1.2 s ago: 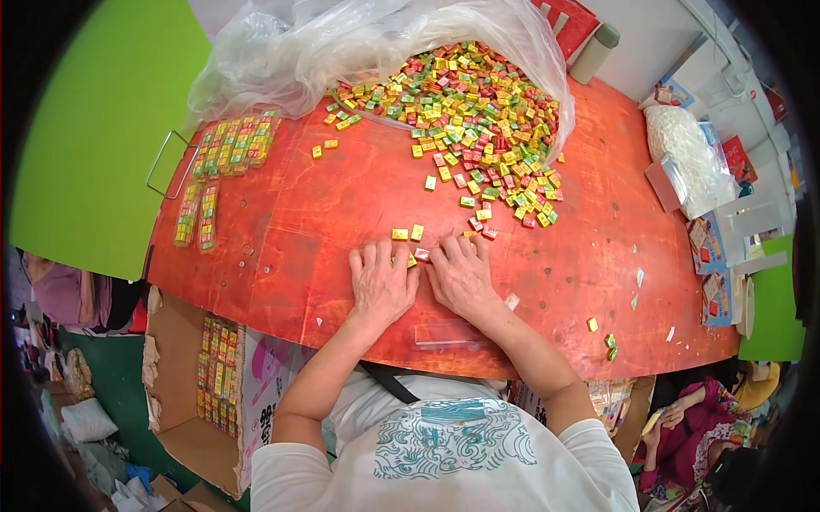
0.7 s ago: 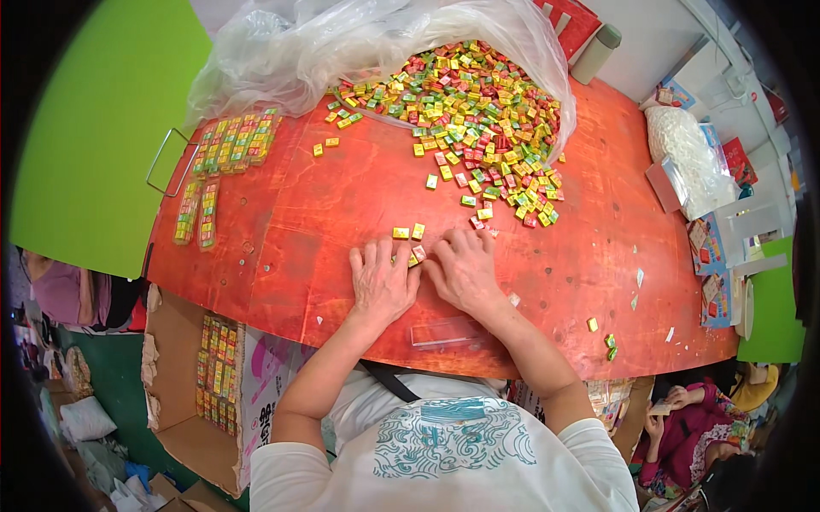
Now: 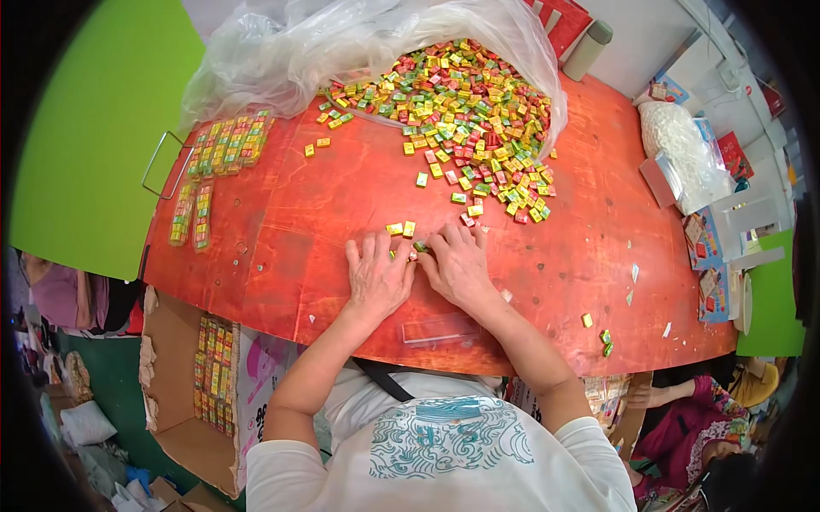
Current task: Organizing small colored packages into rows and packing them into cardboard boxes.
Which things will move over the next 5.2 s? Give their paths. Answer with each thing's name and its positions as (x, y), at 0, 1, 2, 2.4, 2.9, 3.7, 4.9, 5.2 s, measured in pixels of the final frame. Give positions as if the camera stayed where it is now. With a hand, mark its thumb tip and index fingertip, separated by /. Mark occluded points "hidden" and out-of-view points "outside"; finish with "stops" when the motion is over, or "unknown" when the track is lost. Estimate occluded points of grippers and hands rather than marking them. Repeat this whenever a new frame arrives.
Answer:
small red package: (413, 256) hidden hidden hidden hidden hidden (431, 301) (444, 329)
small green package: (422, 247) hidden (419, 255) (419, 255) (419, 257) (414, 259) (442, 301) (455, 328)
small yellow package: hidden hidden hidden hidden hidden (393, 261) (422, 303) (422, 329)
small yellow-green package: hidden hidden hidden (441, 238) (437, 246) (403, 256) (428, 315) (434, 331)
left hand: (412, 262)/(406, 244) (420, 262)/(417, 244) (419, 262)/(414, 245) (420, 263)/(414, 246) (420, 262)/(415, 245) (390, 276)/(385, 245) (416, 309)/(419, 294) (429, 344)/(435, 317)
right hand: (425, 254)/(430, 244) (439, 256)/(445, 251) (445, 239)/(451, 235) (450, 245)/(453, 240) (441, 260)/(440, 240) (429, 264)/(420, 239) (448, 308)/(445, 291) (459, 337)/(456, 315)

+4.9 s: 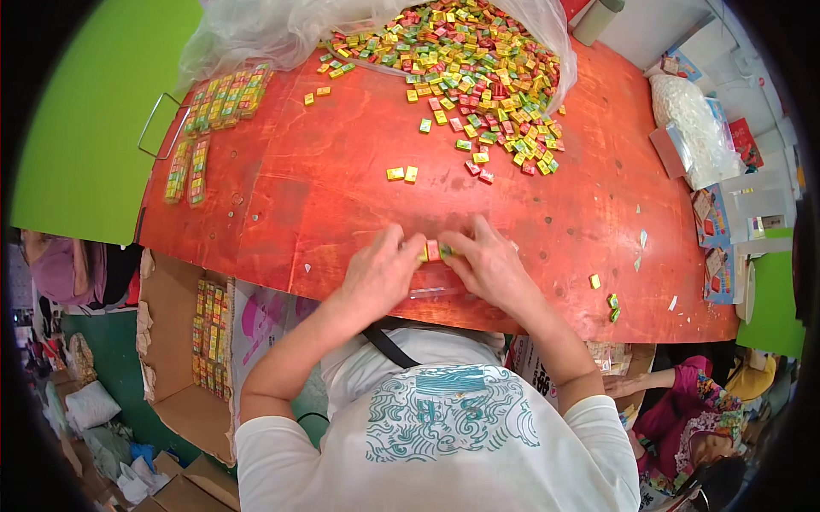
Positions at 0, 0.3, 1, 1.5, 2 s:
small red package: (433, 251) (446, 281) (446, 281) (446, 282) hidden
small green package: (445, 251) (457, 281) (457, 281) (457, 280) hidden
small yellow package: (423, 253) (423, 282) (430, 281) (422, 284) hidden
small yellow-green package: (429, 267) (436, 284) (434, 283) (434, 283) hidden
left hand: (416, 259)/(420, 243) (430, 298)/(437, 269) (430, 325)/(438, 277) (417, 328)/(413, 276) (445, 298)/(454, 263)
right hand: (451, 259)/(448, 241) (462, 290)/(459, 267) (473, 283)/(470, 271) (481, 283)/(477, 270) (494, 284)/(493, 271)

